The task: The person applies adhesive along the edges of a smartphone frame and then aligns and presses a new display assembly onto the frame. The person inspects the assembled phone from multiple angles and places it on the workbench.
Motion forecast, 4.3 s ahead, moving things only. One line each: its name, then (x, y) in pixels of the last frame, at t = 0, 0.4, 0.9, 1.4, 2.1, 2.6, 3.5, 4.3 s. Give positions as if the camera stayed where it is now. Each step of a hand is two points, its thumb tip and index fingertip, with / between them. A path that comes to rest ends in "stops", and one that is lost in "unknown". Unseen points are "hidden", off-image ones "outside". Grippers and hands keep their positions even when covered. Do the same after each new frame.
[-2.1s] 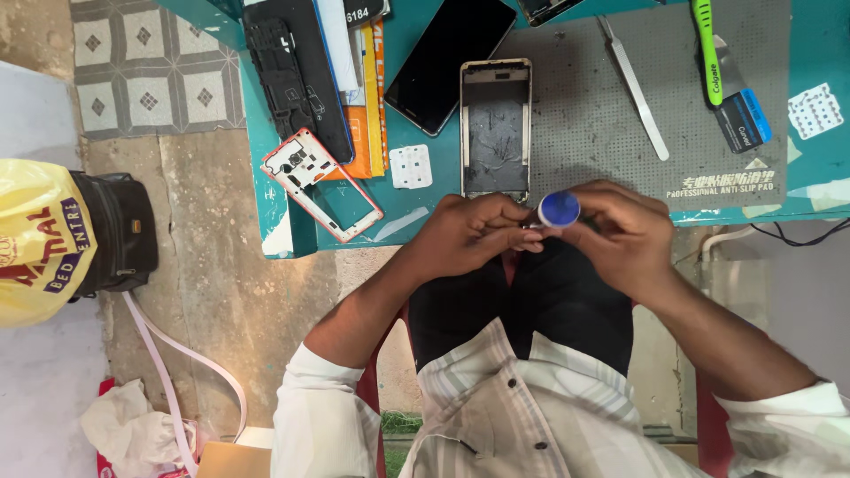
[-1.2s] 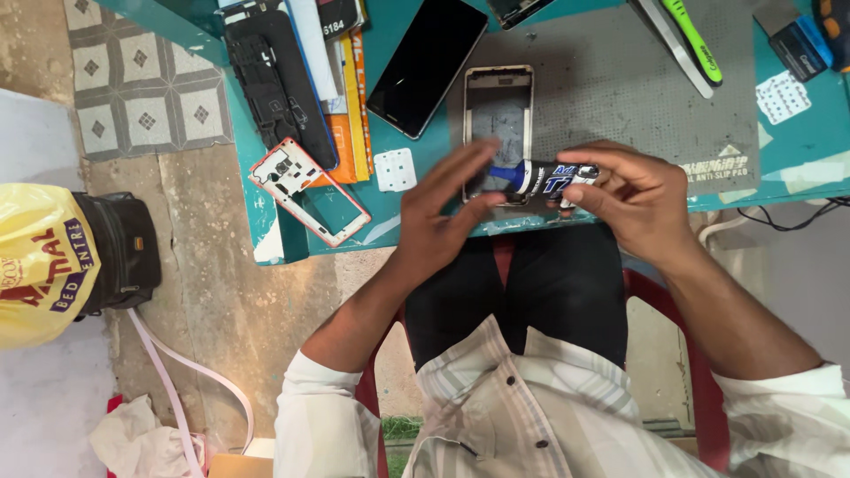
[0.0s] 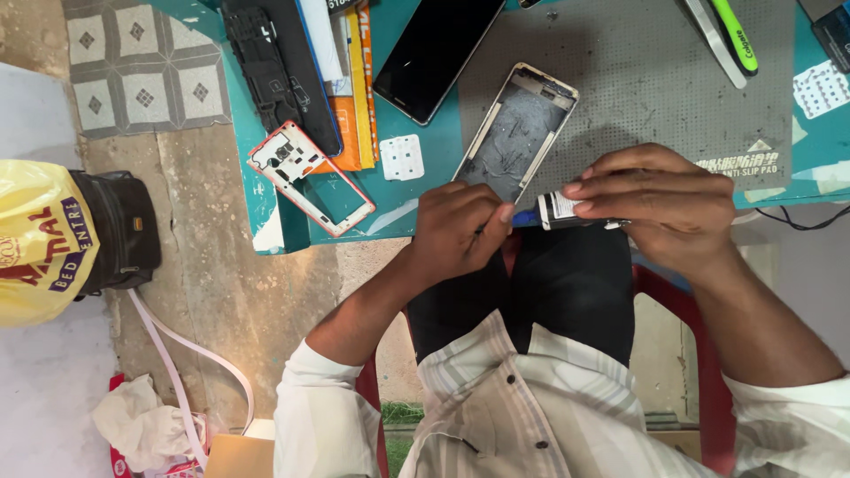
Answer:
gold-edged smartphone frame: (515, 138) (515, 138) (515, 138) (515, 138) (515, 138) (512, 148) (523, 142) (549, 202)
black glue tube with blue nozzle: (574, 210) (570, 198) (653, 115) (634, 115) (637, 103) (570, 151) (547, 160) (581, 188)
small blue glue cap: hidden hidden hidden hidden (451, 63) (435, 74) stops
black smartphone with glossy screen: (437, 52) (437, 52) (438, 37) (385, 6) (392, 9) stops
left hand: (518, 209)/(503, 221) (514, 208)/(509, 192) (471, 92)/(460, 96) (423, 36)/(416, 38) (449, 63)/(433, 37) (444, 244)/(472, 76) (476, 248)/(508, 88) (512, 102)/(521, 52)
right hand: (602, 202)/(585, 201) (591, 192)/(587, 182) (649, 114)/(667, 88) (637, 114)/(648, 96) (637, 104)/(649, 84) (579, 155)/(586, 132) (554, 165)/(575, 138) (597, 183)/(590, 168)

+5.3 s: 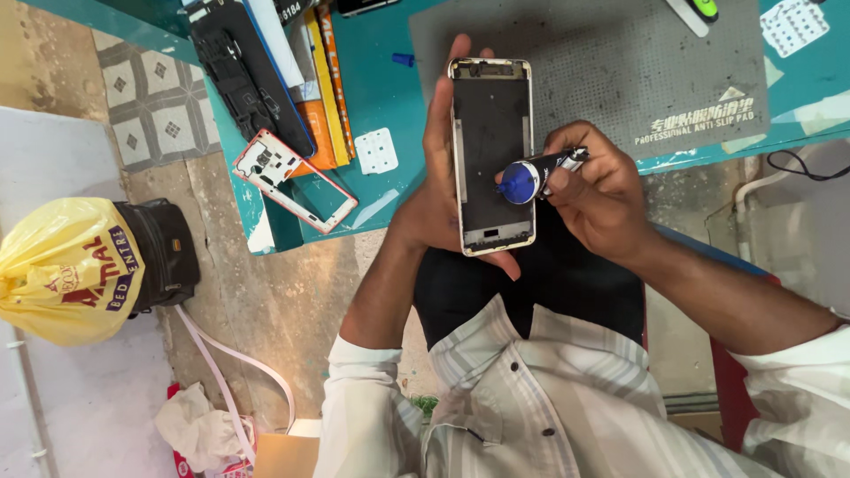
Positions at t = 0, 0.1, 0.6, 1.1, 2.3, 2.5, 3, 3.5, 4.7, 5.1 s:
gold-edged smartphone frame: (493, 155) (492, 160) (480, 140) (492, 158) (483, 169) (485, 168) (485, 168) (486, 167) (487, 161) (488, 158)
black glue tube with blue nozzle: (542, 171) (541, 175) (567, 64) (551, 60) (537, 93) (534, 92) (535, 95) (533, 96) (536, 102) (536, 112)
left hand: (508, 279)/(444, 76) (513, 281)/(454, 83) (513, 233)/(455, 67) (510, 242)/(482, 85) (507, 263)/(452, 92) (510, 264)/(454, 91) (511, 267)/(454, 93) (512, 267)/(455, 92) (514, 257)/(454, 92) (514, 259)/(453, 90)
right hand: (562, 171)/(552, 158) (563, 171)/(550, 158) (575, 70)/(579, 43) (558, 64)/(561, 32) (546, 94)/(537, 70) (547, 96)/(537, 72) (545, 95)/(538, 82) (549, 97)/(537, 80) (554, 101)/(540, 88) (550, 111)/(541, 98)

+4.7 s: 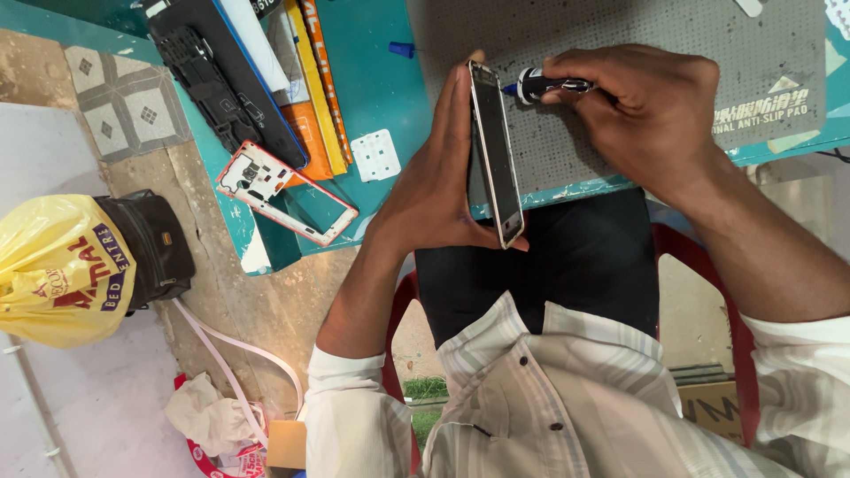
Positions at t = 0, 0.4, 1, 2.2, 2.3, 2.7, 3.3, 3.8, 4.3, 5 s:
gold-edged smartphone frame: (495, 154) (496, 151) (497, 149) (497, 142) (497, 140) (496, 139) (494, 139) (491, 136) (433, 127) (445, 116)
black glue tube with blue nozzle: (550, 86) (551, 98) (551, 98) (562, 160) (562, 164) (566, 188) (572, 217) (616, 194) (565, 178) (577, 143)
left hand: (525, 253)/(457, 78) (525, 255)/(457, 76) (527, 254)/(459, 75) (527, 246)/(458, 70) (527, 246)/(456, 74) (527, 245)/(455, 74) (526, 246)/(454, 71) (523, 232)/(447, 65) (521, 209)/(348, 76) (432, 177)/(330, 54)
right hand: (570, 84)/(555, 71) (565, 96)/(556, 83) (571, 96)/(560, 86) (583, 154)/(569, 144) (583, 160)/(572, 147) (591, 179)/(576, 170) (589, 214)/(580, 202) (622, 195)/(625, 176) (573, 182)/(569, 159) (588, 150)/(588, 123)

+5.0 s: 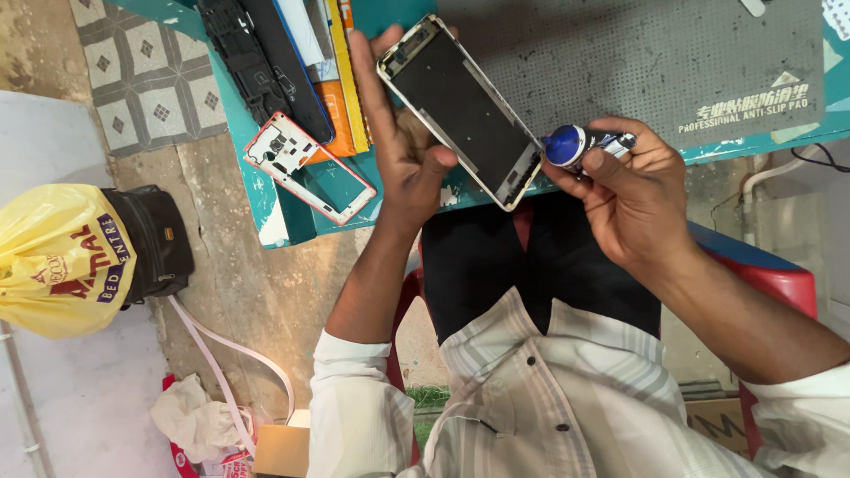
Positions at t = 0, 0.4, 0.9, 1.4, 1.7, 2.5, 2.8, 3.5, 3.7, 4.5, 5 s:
gold-edged smartphone frame: (461, 113) (459, 125) (480, 143) (472, 158) (472, 159) (472, 158) (472, 156) (471, 156) (470, 155) (434, 145) (470, 117)
black glue tube with blue nozzle: (584, 146) (589, 139) (578, 102) (553, 122) (551, 121) (550, 127) (550, 132) (553, 160) (555, 171) (604, 147) (617, 123)
left hand: (449, 165)/(355, 50) (473, 196)/(391, 88) (515, 200)/(465, 154) (513, 210)/(455, 170) (513, 210)/(456, 174) (515, 211)/(461, 172) (515, 211)/(461, 169) (514, 208)/(457, 169) (513, 209)/(455, 169) (493, 189)/(384, 138) (473, 220)/(362, 113)
right hand: (595, 152)/(595, 128) (600, 144)/(600, 119) (580, 103)/(583, 85) (557, 125)/(559, 104) (552, 128)/(556, 104) (560, 135)/(557, 112) (560, 135)/(555, 117) (565, 157)/(557, 138) (571, 169)/(562, 151) (603, 154)/(612, 127) (632, 131)/(629, 97)

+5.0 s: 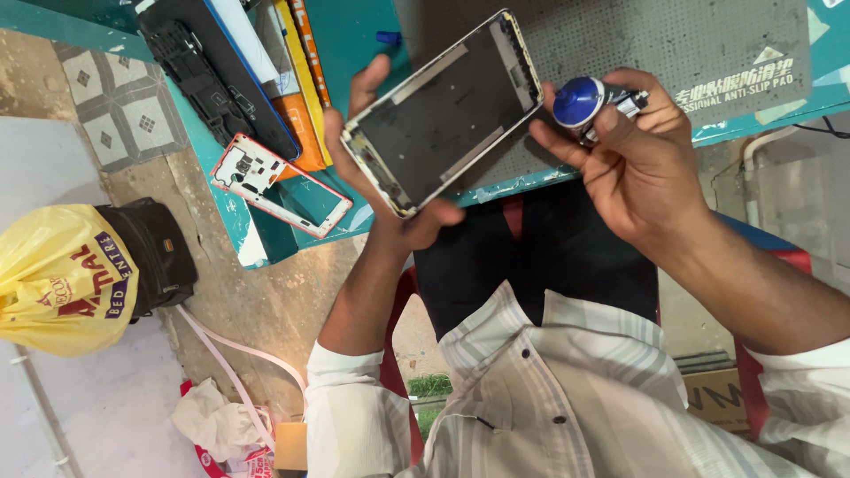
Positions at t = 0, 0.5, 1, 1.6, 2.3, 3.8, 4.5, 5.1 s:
gold-edged smartphone frame: (442, 113) (453, 121) (465, 183) (473, 182) (478, 156) (487, 149) (486, 145) (484, 141)
black glue tube with blue nozzle: (598, 105) (605, 94) (592, 100) (585, 94) (544, 68) (533, 79) (537, 107) (545, 144)
left hand: (454, 219)/(326, 120) (390, 224)/(350, 126) (421, 289)/(398, 64) (466, 277)/(413, 47) (509, 248)/(426, 77) (522, 237)/(440, 79) (519, 233)/(443, 73) (513, 230)/(443, 74)
right hand: (613, 113)/(610, 75) (620, 102)/(615, 66) (604, 105)/(599, 84) (593, 99)/(592, 73) (543, 77)/(552, 54) (548, 79)/(541, 67) (554, 106)/(542, 96) (559, 138)/(550, 127)

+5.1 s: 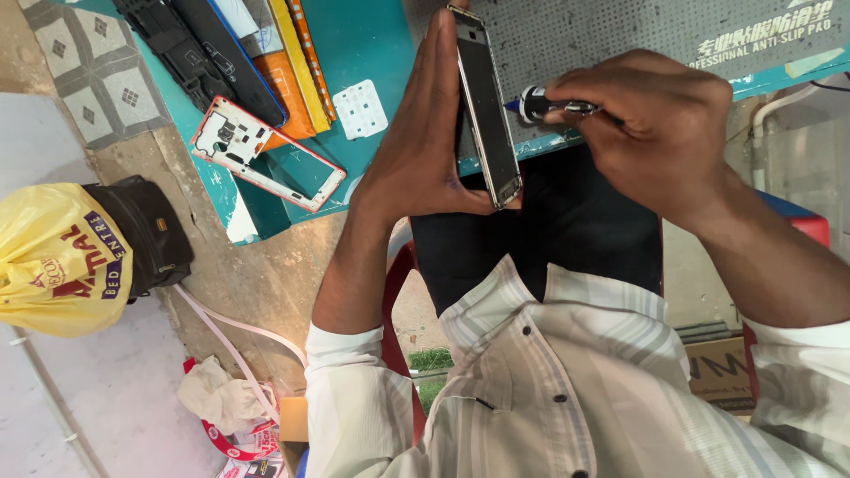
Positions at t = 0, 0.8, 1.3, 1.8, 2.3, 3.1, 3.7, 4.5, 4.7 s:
gold-edged smartphone frame: (485, 106) (479, 106) (480, 105) (481, 108) (482, 110) (482, 106) (485, 105) (476, 101) (447, 91)
black glue tube with blue nozzle: (551, 106) (563, 176) (563, 158) (556, 120) (544, 66) (532, 7) (536, 7) outside outside
left hand: (515, 202)/(440, 30) (506, 199)/(430, 32) (500, 199)/(436, 27) (502, 198)/(435, 24) (517, 205)/(432, 36) (520, 202)/(440, 24) (522, 202)/(436, 27) (515, 206)/(420, 22) (502, 197)/(363, 3)
right hand: (566, 100)/(558, 87) (584, 172)/(570, 158) (569, 153)/(569, 138) (574, 112)/(566, 101) (557, 67)/(550, 56) outside (550, 1)/outside outside outside

